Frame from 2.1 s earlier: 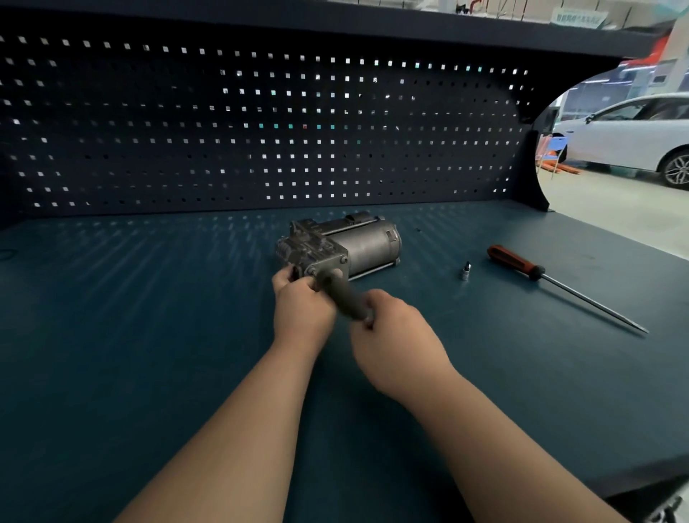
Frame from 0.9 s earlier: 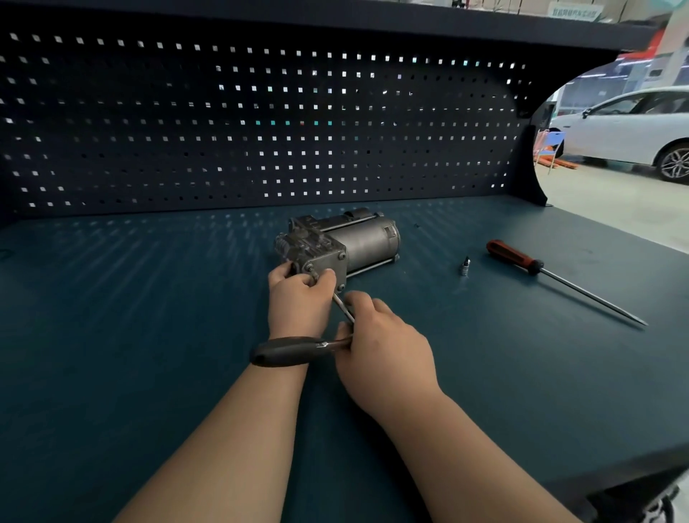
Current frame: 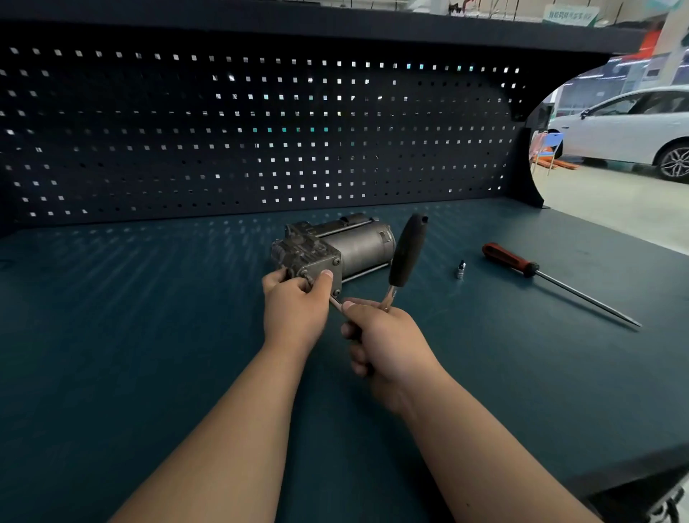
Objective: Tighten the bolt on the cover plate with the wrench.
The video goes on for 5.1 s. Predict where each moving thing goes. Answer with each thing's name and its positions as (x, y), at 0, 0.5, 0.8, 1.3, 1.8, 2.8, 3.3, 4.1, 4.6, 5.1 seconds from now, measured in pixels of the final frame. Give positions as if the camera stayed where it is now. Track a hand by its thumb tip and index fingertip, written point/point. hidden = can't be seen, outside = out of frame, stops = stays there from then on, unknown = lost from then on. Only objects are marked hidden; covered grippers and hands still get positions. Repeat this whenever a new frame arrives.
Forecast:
ratchet wrench with black handle and extension: (392, 293) (342, 319) (377, 294) (421, 304) (381, 303) (372, 319) (424, 304) (417, 299) (371, 320) (374, 313)
left hand: (325, 271)/(321, 303) (332, 276)/(315, 304) (330, 275)/(316, 304) (328, 277)/(315, 303) (330, 275)/(316, 302) (301, 274)/(299, 272) (299, 273)/(300, 276) (300, 269)/(295, 263) stops
right hand: (341, 305)/(338, 305) (348, 311)/(335, 304) (353, 305)/(338, 304) (355, 320)/(347, 320) (354, 313)/(345, 315) (348, 319)/(347, 323) (358, 313)/(357, 309) (353, 315)/(348, 315) (359, 315)/(351, 319) (345, 318)/(352, 332)

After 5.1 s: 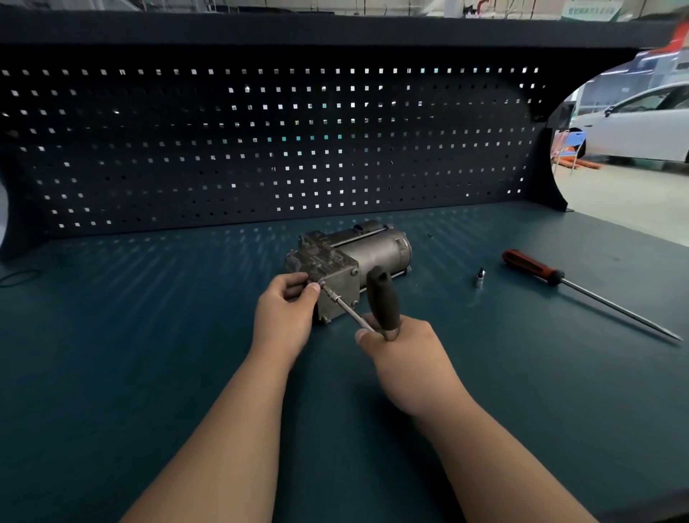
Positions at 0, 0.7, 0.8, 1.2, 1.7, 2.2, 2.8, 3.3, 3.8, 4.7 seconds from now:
ratchet wrench with black handle and extension: (390, 326) (406, 313) (405, 313) (411, 319) (366, 375) (363, 382) (362, 380) (419, 314) (411, 333) (410, 337)
left hand: (313, 280)/(309, 275) (313, 279)/(309, 274) (313, 280)/(309, 275) (315, 282)/(311, 276) (322, 289)/(307, 274) (321, 290)/(307, 278) (321, 296)/(306, 280) (328, 314)/(295, 286) (347, 339)/(352, 360) (345, 336)/(351, 355)
right hand: (360, 331)/(367, 347) (354, 322)/(353, 326) (353, 323)/(351, 327) (358, 333)/(356, 340) (381, 364)/(373, 348) (378, 366)/(372, 349) (371, 352)/(371, 345) (382, 307)/(400, 355) (358, 352)/(379, 377) (393, 341)/(397, 348)

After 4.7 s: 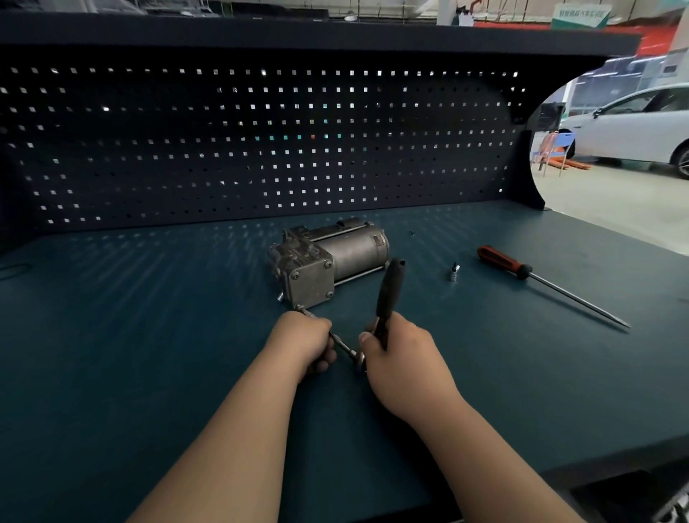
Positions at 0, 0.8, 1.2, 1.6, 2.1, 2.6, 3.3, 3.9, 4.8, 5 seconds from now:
ratchet wrench with black handle and extension: (381, 325) (401, 314) (360, 334) (404, 313) stops
left hand: (323, 325)/(328, 342) (301, 312)/(283, 297) (307, 301)/(280, 302) (286, 314)/(290, 307) (279, 276)/(301, 253) (284, 279)/(302, 252) (280, 286)/(303, 260) stops
right hand: (364, 327)/(367, 333) (386, 315)/(392, 336) (381, 295)/(395, 286) (296, 305)/(310, 309) (300, 301)/(309, 303) (301, 304)/(307, 305) (306, 303)/(319, 302) (305, 303)/(314, 311) (307, 307)/(310, 305) (308, 309)/(307, 309)

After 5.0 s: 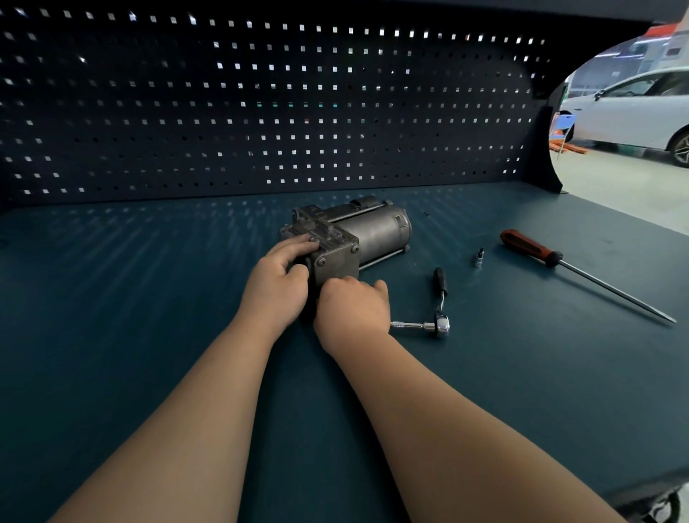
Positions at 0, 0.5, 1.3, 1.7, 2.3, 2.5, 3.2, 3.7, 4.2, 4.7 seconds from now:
ratchet wrench with black handle and extension: (441, 305) (441, 305) (441, 305) (441, 305) (448, 279) (437, 291) (452, 274) (453, 277) (441, 267) (433, 302)
left hand: (295, 269)/(320, 242) (295, 270)/(321, 243) (296, 270)/(321, 242) (290, 271)/(318, 243) (331, 297)/(311, 240) (326, 297)/(310, 240) (344, 302)/(311, 239) (345, 305)/(312, 240) (345, 307)/(311, 242) (336, 307)/(309, 239)
right hand: (326, 297)/(324, 296) (329, 293)/(331, 288) (327, 295)/(333, 295) (392, 265)/(418, 262) (444, 287)/(450, 303) (424, 283)/(438, 298) (430, 273)/(420, 289) (431, 274)/(420, 291) (418, 268)/(416, 289) (404, 312)/(401, 309)

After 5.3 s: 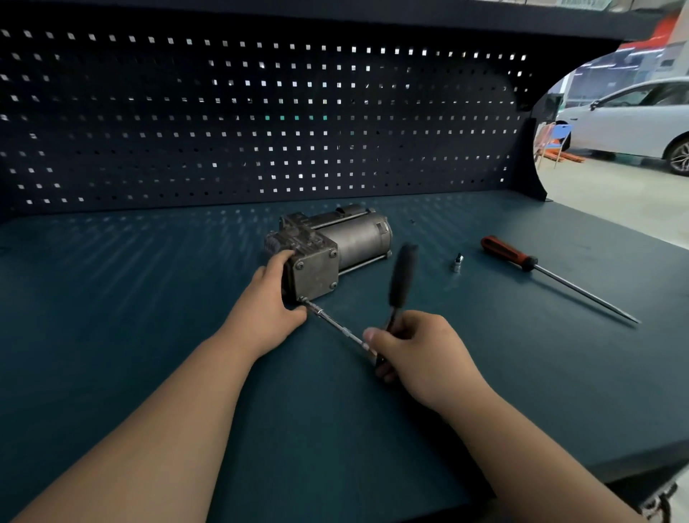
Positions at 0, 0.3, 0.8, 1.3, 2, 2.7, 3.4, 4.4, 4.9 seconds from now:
ratchet wrench with black handle and extension: (393, 317) (411, 307) (333, 363) (409, 316) (345, 353) (338, 338) (402, 315) (400, 314) (304, 355)
left hand: (307, 308)/(292, 246) (308, 308)/(293, 247) (300, 306)/(282, 248) (304, 323)/(304, 320) (289, 311)/(277, 259) (302, 315)/(289, 285) (316, 299)/(305, 310) (327, 300)/(307, 327) (310, 303)/(295, 310)
right hand: (362, 330)/(379, 348) (381, 312)/(381, 331) (332, 357)/(348, 344) (380, 318)/(382, 341) (341, 347)/(361, 336) (330, 349)/(345, 344) (368, 313)/(366, 340) (365, 316)/(369, 336) (308, 355)/(323, 343)

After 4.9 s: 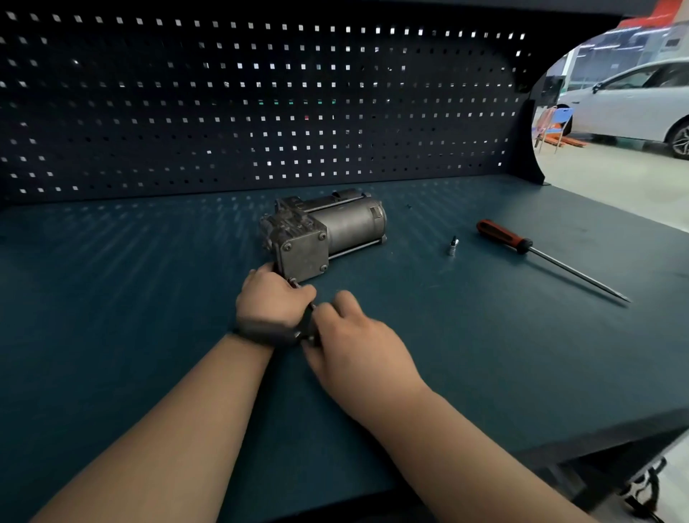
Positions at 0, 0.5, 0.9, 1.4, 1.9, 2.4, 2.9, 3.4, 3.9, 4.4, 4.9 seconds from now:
ratchet wrench with black handle and extension: (299, 335) (371, 311) (372, 304) (312, 320) (381, 307) (292, 347) (385, 305) (298, 335) (381, 308) (298, 337) (320, 323)
right hand: (303, 335)/(318, 324) (335, 308)/(349, 320) (340, 305)/(359, 296) (296, 322)/(319, 311) (353, 299)/(378, 302) (289, 364)/(320, 346) (362, 297)/(382, 318) (290, 349)/(324, 340) (360, 298)/(378, 301) (282, 346)/(309, 326) (300, 322)/(323, 299)

